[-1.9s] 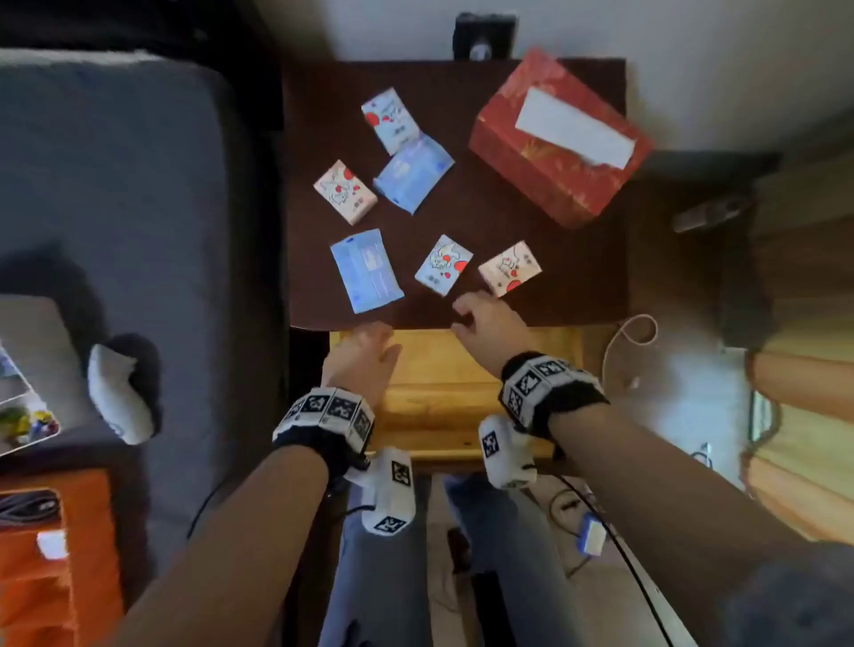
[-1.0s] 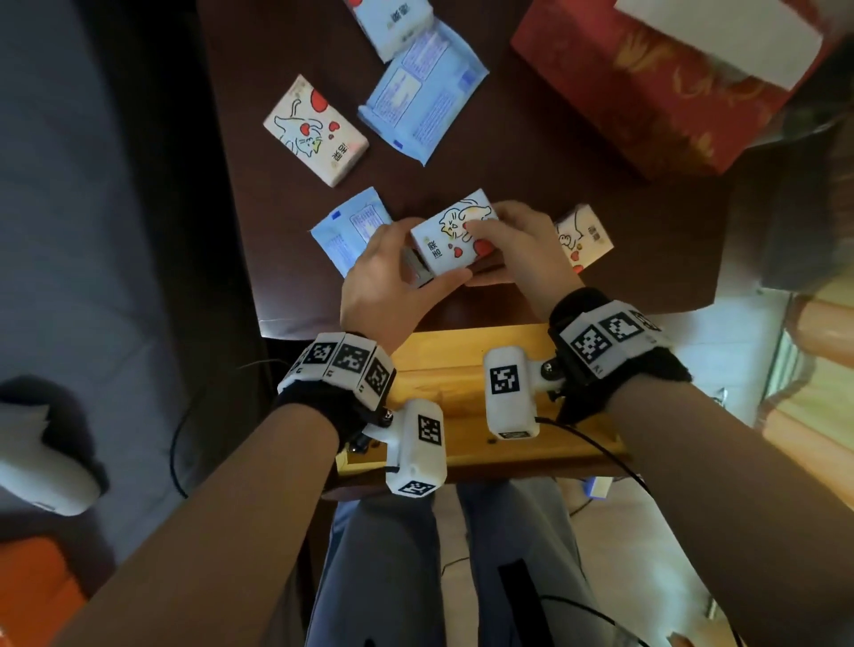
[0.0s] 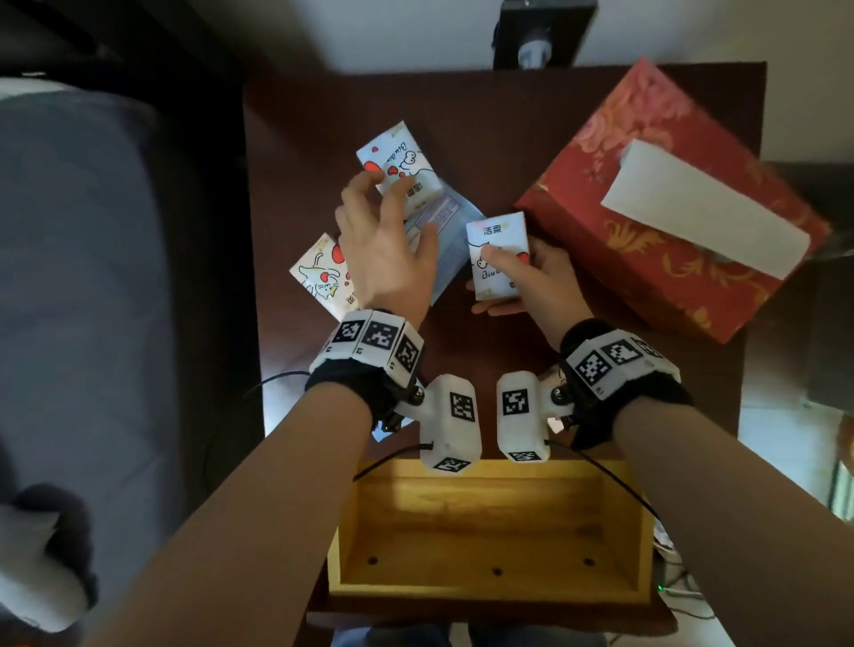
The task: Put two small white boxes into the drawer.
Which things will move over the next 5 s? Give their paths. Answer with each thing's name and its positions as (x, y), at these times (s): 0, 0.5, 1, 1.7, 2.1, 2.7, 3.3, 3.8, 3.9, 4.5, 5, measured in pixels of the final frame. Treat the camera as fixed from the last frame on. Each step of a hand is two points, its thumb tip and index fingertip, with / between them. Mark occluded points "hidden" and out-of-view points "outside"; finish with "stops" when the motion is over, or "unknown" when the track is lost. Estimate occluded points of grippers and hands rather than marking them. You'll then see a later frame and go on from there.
small bluish-white tissue box: (498, 255) (497, 250) (522, 291) (488, 534) (458, 545) (452, 500) (425, 508) (404, 517) stops
small bluish-white tissue box: (399, 165) (421, 189) (460, 286) (436, 526) (410, 542) (415, 509) (388, 520) (367, 528) stops
left hand: (429, 226)/(409, 187) (446, 218)/(396, 180) (502, 308)/(450, 240) (444, 513)/(436, 494) (404, 533)/(397, 526) (403, 501)/(398, 495) (325, 522)/(318, 510) (327, 515)/(325, 507) (327, 516)/(325, 508) (325, 520)/(325, 509) (408, 482)/(413, 476)
right hand: (482, 248)/(479, 240) (478, 241)/(477, 232) (507, 277)/(497, 265) (476, 523)/(471, 521) (455, 544)/(455, 531) (454, 503)/(467, 470) (428, 517)/(434, 478) (388, 517)/(389, 487) (387, 516)/(389, 485) (417, 528)/(421, 487) (498, 475)/(491, 472)

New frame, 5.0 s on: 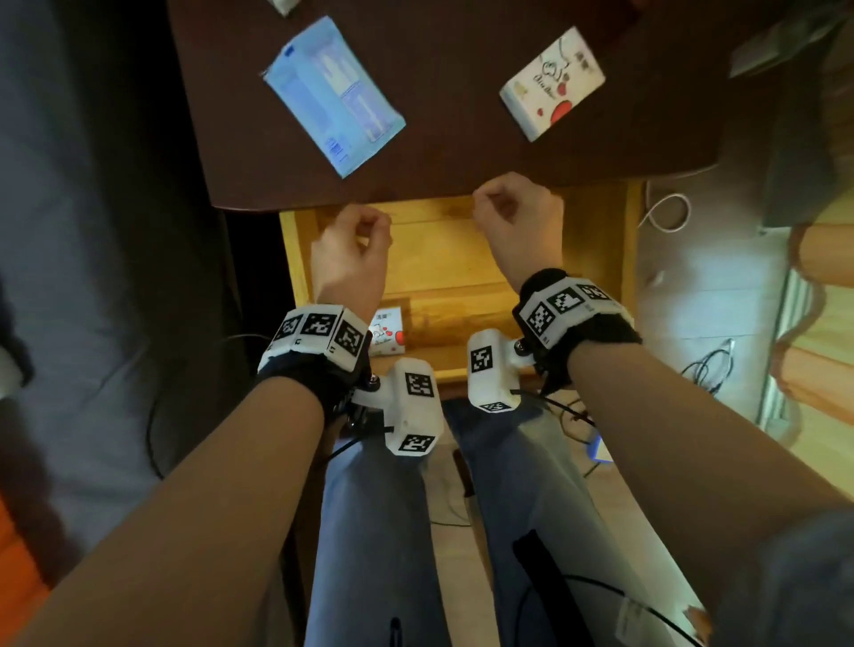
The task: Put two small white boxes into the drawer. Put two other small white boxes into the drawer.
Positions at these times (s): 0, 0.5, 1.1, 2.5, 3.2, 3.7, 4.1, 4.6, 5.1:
small pinkish-white tissue box: (552, 83) (543, 83) (477, 61) outside (490, 159) (458, 303) (469, 309) (456, 321) (454, 325)
small pinkish-white tissue box: (284, 5) (284, 5) (284, 5) outside (425, 174) (419, 307) (427, 312) (422, 327) (420, 328)
left hand: (380, 217)/(385, 219) (522, 91)/(497, 70) (433, 90)/(440, 96) outside (405, 152)/(414, 184) (414, 292)/(405, 300) (422, 304)/(408, 280) (396, 307)/(410, 296) (388, 328)/(409, 296)
right hand: (478, 200)/(470, 204) (522, 96)/(571, 71) (469, 62)/(498, 25) outside (499, 147)/(499, 136) (464, 299)/(460, 287) (470, 306)/(474, 295) (469, 301)/(470, 298) (474, 309)/(453, 298)

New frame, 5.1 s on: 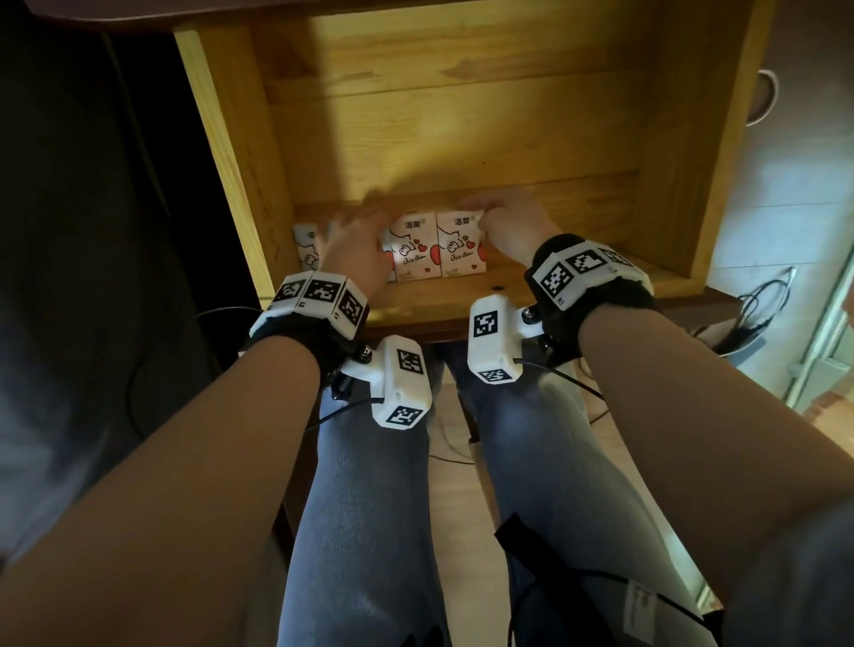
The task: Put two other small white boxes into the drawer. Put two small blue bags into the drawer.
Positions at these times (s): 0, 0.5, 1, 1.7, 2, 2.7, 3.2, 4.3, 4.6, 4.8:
small blue wipes bag: outside outside outside outside outside outside outside (436, 4) (395, 174) (421, 194)
small blue wipes bag: outside outside outside outside outside outside outside (322, 26) (329, 224) (341, 207)
left hand: (372, 247)/(400, 202) (368, 171)/(404, 150) outside outside outside outside outside (324, 31)/(318, 42) (353, 196)/(337, 175) (351, 195)/(290, 153)
right hand: (489, 220)/(460, 206) (517, 180)/(491, 171) outside outside outside outside outside (444, 15)/outside (405, 142)/(405, 142) (422, 166)/(419, 168)

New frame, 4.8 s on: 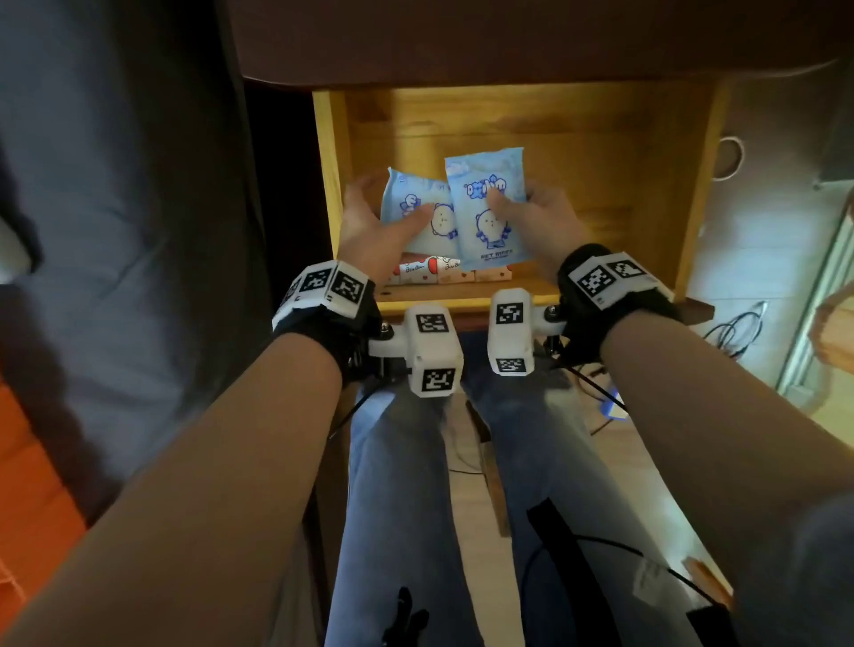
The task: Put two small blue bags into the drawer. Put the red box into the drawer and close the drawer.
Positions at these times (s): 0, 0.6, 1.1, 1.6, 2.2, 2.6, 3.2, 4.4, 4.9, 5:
small blue wipes bag: (487, 208) (484, 170) (475, 172) (467, 159) (467, 159) (469, 175) (438, 185) hidden hidden hidden
small blue wipes bag: (420, 216) (412, 167) (413, 176) (409, 179) (384, 186) (377, 180) stops
left hand: (429, 208)/(382, 176) (394, 164)/(355, 121) (398, 174)/(368, 138) (341, 179)/(320, 169) (340, 179)/(321, 180) (339, 180)/(321, 179) (337, 182)/(320, 181) (570, 29)/(558, 55) outside outside
right hand: (482, 190)/(478, 192) (493, 165)/(491, 167) (496, 164)/(498, 162) (429, 185)/(438, 180) (388, 207)/(405, 191) (464, 180)/(485, 171) (439, 201)/(467, 193) (658, 87)/(647, 104) outside outside

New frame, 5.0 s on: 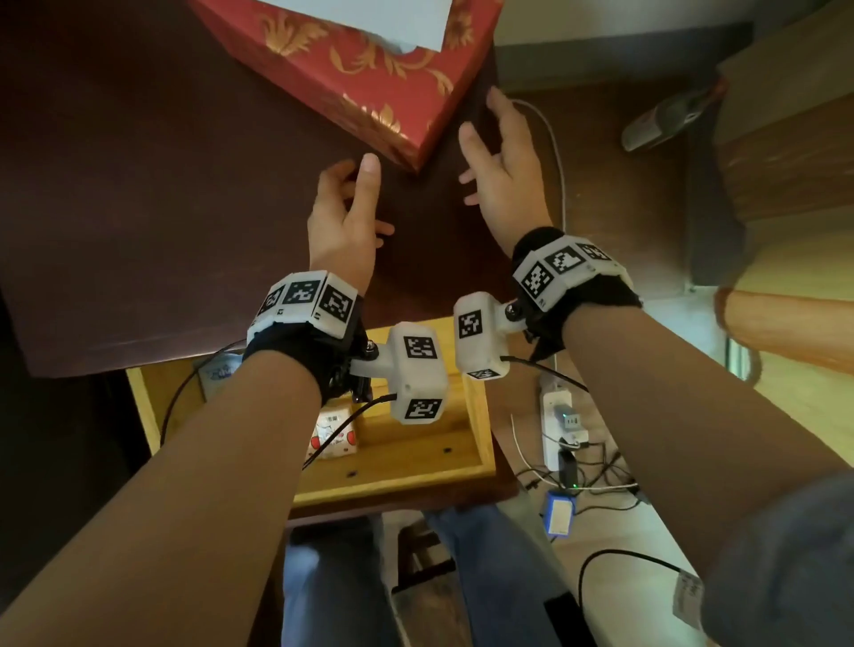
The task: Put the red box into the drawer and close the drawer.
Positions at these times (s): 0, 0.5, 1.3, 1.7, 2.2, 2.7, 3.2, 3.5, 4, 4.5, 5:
red floral tissue box: (360, 64) (332, 41) (326, 196) (332, 314) (385, 421) (400, 467) (412, 414) (412, 405) (416, 384) (422, 389) (420, 397)
left hand: (366, 159)/(359, 163) (354, 123)/(365, 137) (285, 296)/(304, 304) (315, 399)/(319, 386) (391, 472)/(354, 431) (401, 483)/(381, 492) (400, 415)/(374, 421) (400, 412)/(371, 409) (412, 405)/(373, 391) (426, 418)/(379, 390) (389, 476)/(381, 447)
right hand: (460, 131)/(489, 97) (437, 90)/(474, 62) (396, 273)/(421, 279) (393, 390)/(415, 370) (429, 505)/(428, 448) (447, 516)/(447, 494) (479, 411)/(487, 405) (479, 408)/(486, 413) (477, 411)/(482, 420) (477, 414)/(482, 419) (468, 445)/(476, 446)

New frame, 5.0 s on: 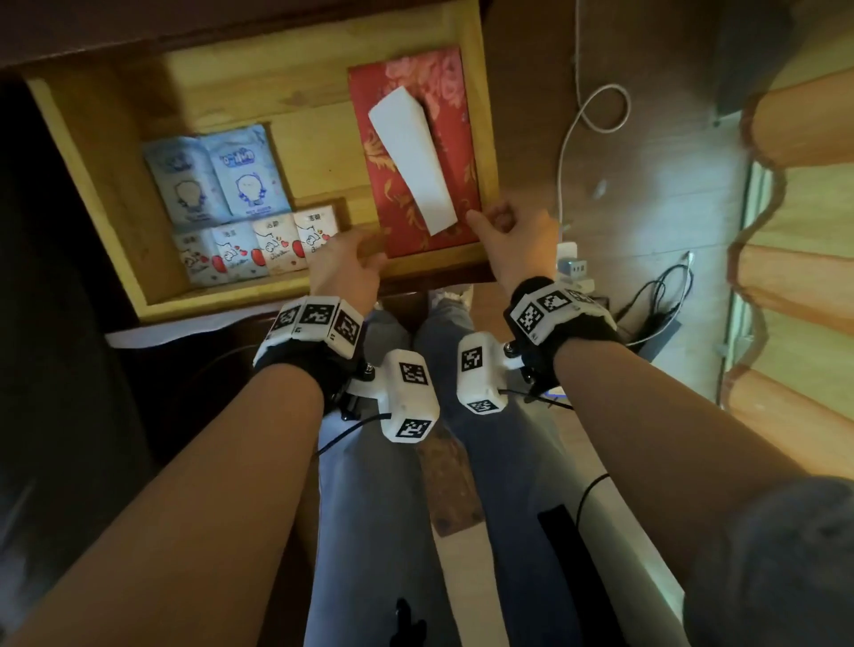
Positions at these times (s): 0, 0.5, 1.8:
wooden drawer: (287, 163) (281, 171) (270, 70)
left hand: (382, 248)/(372, 223) (343, 300)/(344, 324) (238, 95)/(256, 120)
right hand: (473, 208)/(483, 216) (404, 286)/(421, 268) (331, 80)/(353, 106)

